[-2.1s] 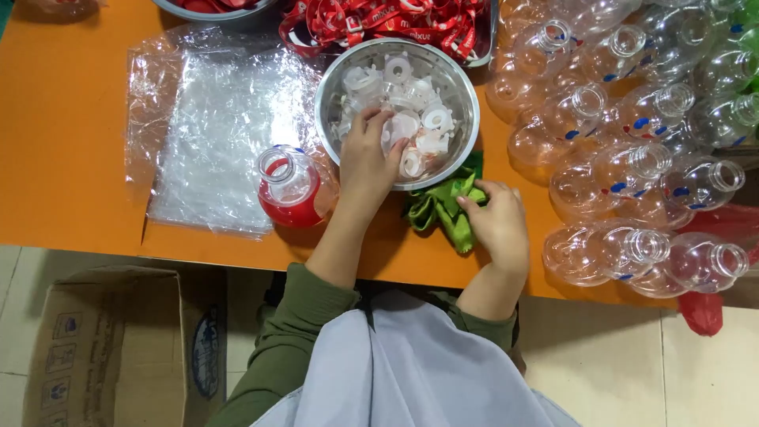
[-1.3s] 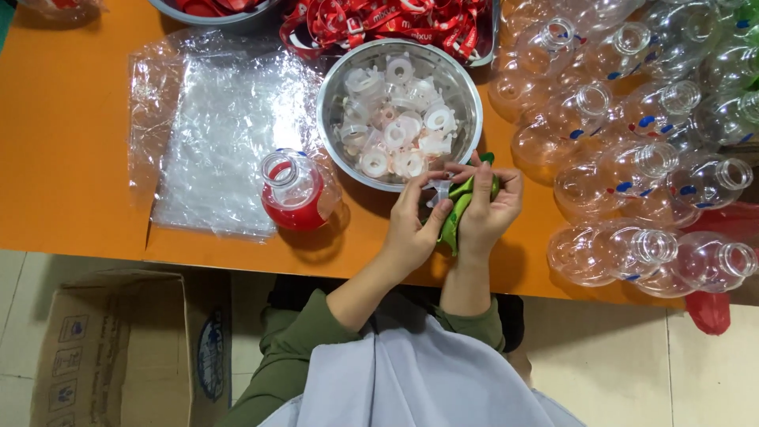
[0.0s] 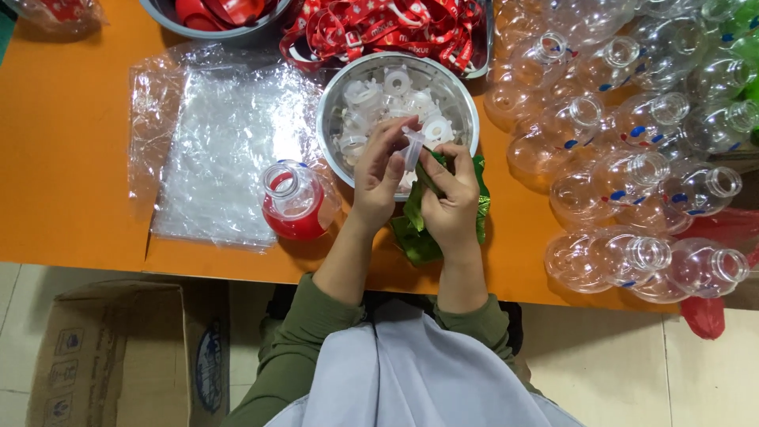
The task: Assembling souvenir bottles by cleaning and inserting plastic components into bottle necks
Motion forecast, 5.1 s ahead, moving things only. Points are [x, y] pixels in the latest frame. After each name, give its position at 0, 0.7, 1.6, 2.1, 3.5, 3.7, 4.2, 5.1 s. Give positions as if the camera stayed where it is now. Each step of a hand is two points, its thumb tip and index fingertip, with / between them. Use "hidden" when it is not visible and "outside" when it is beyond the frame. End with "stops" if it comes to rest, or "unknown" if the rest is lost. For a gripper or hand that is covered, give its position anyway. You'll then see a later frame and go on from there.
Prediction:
shiny green cloth: [427, 221] [421, 224] [438, 228] [420, 234] [435, 230] [417, 232] [420, 235] [411, 239]
translucent plastic neck insert: [413, 145] [417, 147] [430, 159] [427, 160] [421, 162] [409, 171] [400, 160] [398, 170]
left hand: [402, 157]/[413, 117] [409, 161]/[415, 123] [420, 167]/[439, 142] [433, 172]/[424, 124] [414, 169]/[425, 129] [403, 167]/[411, 123] [391, 158]/[403, 120] [404, 187]/[414, 137]
right hand: [425, 162]/[416, 146] [424, 176]/[426, 166] [442, 175]/[437, 165] [430, 164]/[434, 165] [441, 173]/[429, 170] [411, 192]/[416, 171] [409, 176]/[389, 166] [414, 185]/[410, 170]

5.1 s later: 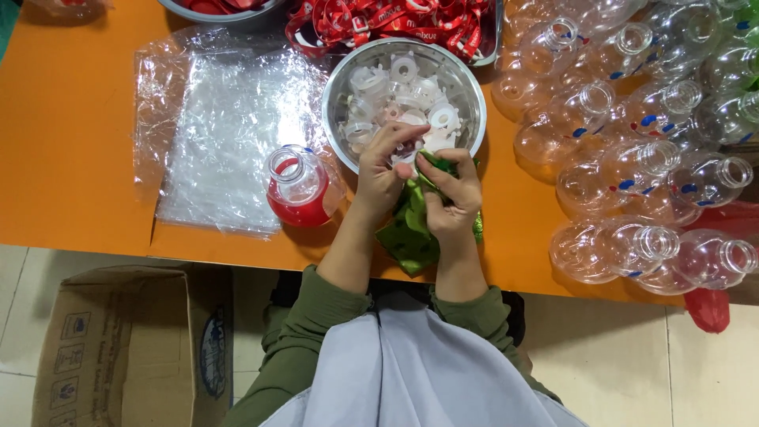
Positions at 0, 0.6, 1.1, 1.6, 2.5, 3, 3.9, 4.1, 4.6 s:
translucent plastic neck insert: [406, 155] [413, 160] [413, 161] [416, 159] [406, 164] [416, 158] [418, 160] [415, 163] [422, 161]
left hand: [411, 173]/[422, 122] [412, 173]/[436, 145] [423, 161]/[424, 123] [422, 168]/[432, 119] [418, 181]/[437, 138] [436, 179]/[402, 107] [421, 178]/[412, 119] [424, 182]/[409, 117] [432, 194]/[411, 119]
right hand: [422, 171]/[417, 156] [423, 156]/[427, 153] [422, 156]/[432, 156] [428, 155]/[433, 157] [417, 162]/[421, 155] [421, 167]/[431, 155] [414, 166]/[424, 159] [418, 170]/[430, 156] [418, 173]/[442, 155]

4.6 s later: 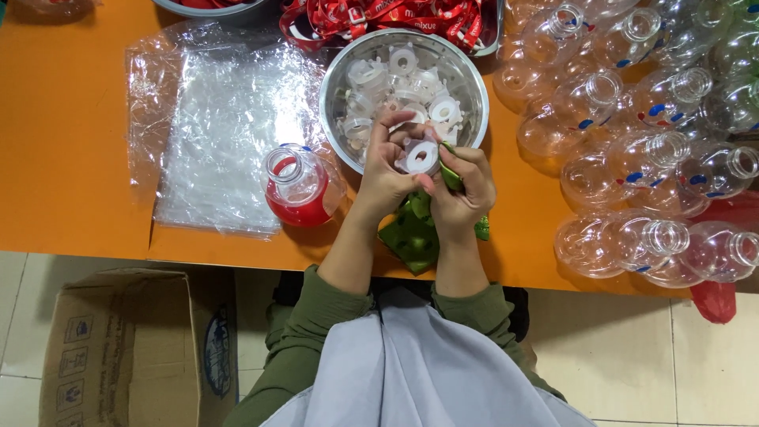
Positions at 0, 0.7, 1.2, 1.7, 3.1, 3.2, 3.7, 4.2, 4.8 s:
shiny green cloth: [420, 221] [421, 221] [420, 223] [431, 209] [424, 227] stops
translucent plastic neck insert: [421, 157] [408, 169] [408, 176] [403, 150] [400, 150] [400, 150] [386, 148] [390, 158] [387, 158]
left hand: [432, 191]/[409, 113] [431, 192]/[424, 100] [429, 201]/[419, 93] [427, 160]/[376, 117] [381, 131]/[413, 118] [381, 130]/[412, 117] [364, 134]/[391, 103] [365, 139]/[398, 115] [364, 142]/[396, 119]
right hand: [418, 170]/[441, 151] [415, 165]/[421, 153] [408, 167]/[408, 160] [467, 142]/[457, 126] [400, 166]/[403, 167] [401, 166]/[403, 168] [402, 169]/[395, 158] [412, 168]/[395, 148] [417, 163]/[388, 153]

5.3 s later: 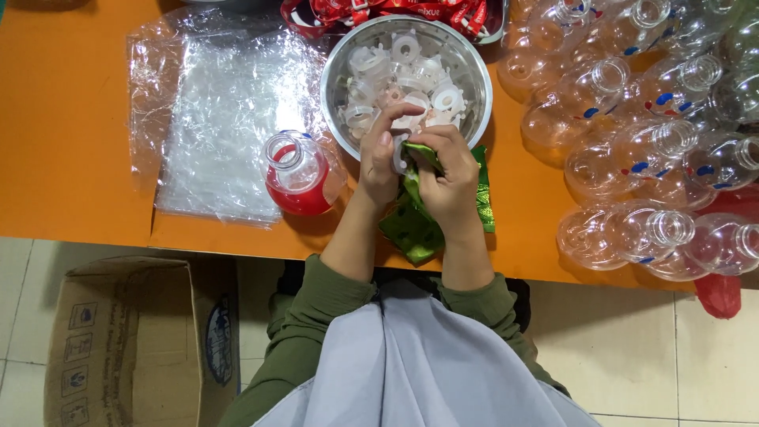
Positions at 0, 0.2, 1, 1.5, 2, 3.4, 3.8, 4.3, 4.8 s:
shiny green cloth: [427, 213] [427, 213] [430, 212] [428, 213] [448, 208] [439, 207] stops
translucent plastic neck insert: [400, 152] [408, 155] [403, 145] [407, 142] [371, 118] [354, 107] stops
left hand: [387, 129]/[419, 99] [393, 140]/[427, 109] [388, 125]/[422, 102] [387, 126]/[419, 110] [354, 123]/[357, 80] [330, 119]/[342, 105] stops
right hand: [415, 144]/[408, 138] [428, 137]/[426, 141] [421, 157]/[400, 143] [448, 163]/[423, 164] [425, 220]/[407, 198] [418, 124]/[424, 82] [401, 147]/[400, 144] [395, 147]/[390, 133] [402, 135]/[401, 146]

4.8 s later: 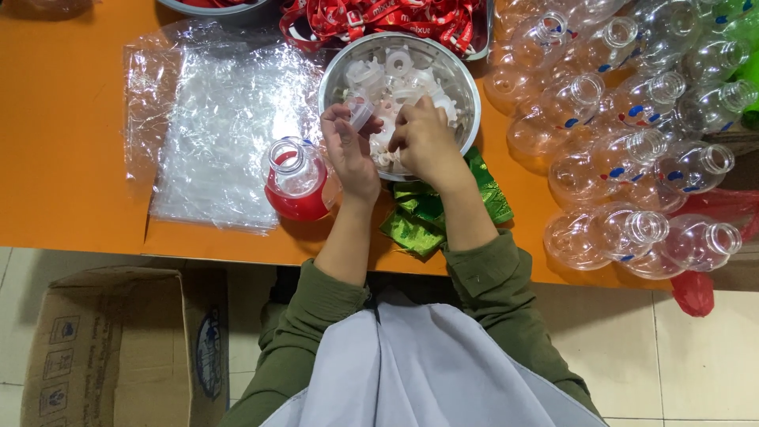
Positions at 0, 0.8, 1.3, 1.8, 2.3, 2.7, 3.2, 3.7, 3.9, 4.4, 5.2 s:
translucent plastic neck insert: [359, 113] [358, 112] [360, 114] [361, 113] [365, 114] [360, 115] [384, 107] [380, 107] [379, 110] [389, 119] [377, 115]
small translucent plastic plug: hidden hidden hidden hidden [414, 119] [406, 126] [406, 120] [391, 129] [395, 129] [392, 119] hidden
left hand: [335, 124]/[347, 111] [334, 124]/[345, 109] [335, 122]/[348, 108] [334, 122]/[347, 108] [340, 123]/[352, 110] [336, 122]/[349, 110] [392, 118]/[371, 107] [359, 114]/[381, 108] [354, 116]/[384, 112] [369, 115]/[374, 141] [360, 119]/[376, 123]
right hand: [397, 143]/[396, 154] [379, 152]/[386, 149] [381, 158]/[388, 148] [390, 155]/[389, 149] [413, 127]/[413, 110] [411, 128]/[407, 121] [408, 114]/[407, 106] [392, 124]/[400, 118] [392, 127]/[406, 119] [402, 116]/[396, 112] [424, 107]/[422, 100]

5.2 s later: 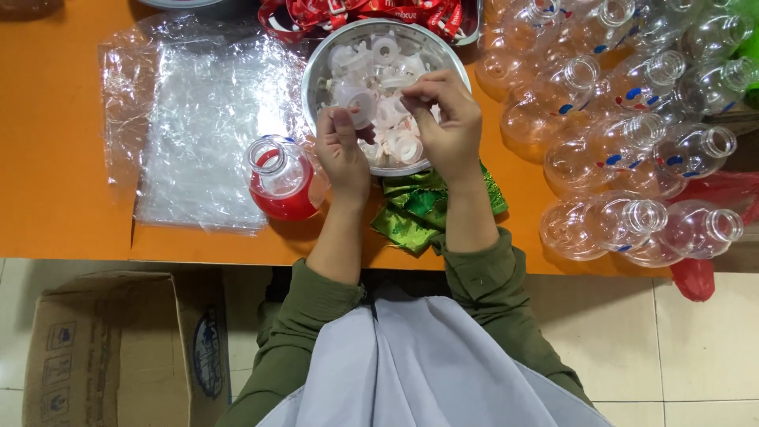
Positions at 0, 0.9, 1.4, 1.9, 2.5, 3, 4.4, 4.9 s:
translucent plastic neck insert: [357, 108] [344, 103] [342, 102] [349, 105] [348, 104] [366, 112] [373, 108] [372, 104]
small translucent plastic plug: hidden hidden hidden [375, 126] [430, 106] [399, 110] [376, 112] [375, 109]
left hand: [338, 113]/[356, 116] [321, 111]/[346, 112] [316, 109]/[343, 112] [326, 111]/[350, 112] [326, 111]/[352, 112] [346, 115]/[365, 119] [369, 114]/[372, 118] [365, 114]/[370, 115]
right hand: [405, 98]/[401, 91] [378, 147]/[374, 144] [379, 152]/[376, 150] [376, 131]/[376, 123] [437, 109]/[443, 108] [394, 111]/[414, 89] [381, 109]/[388, 93] [378, 116]/[391, 89]

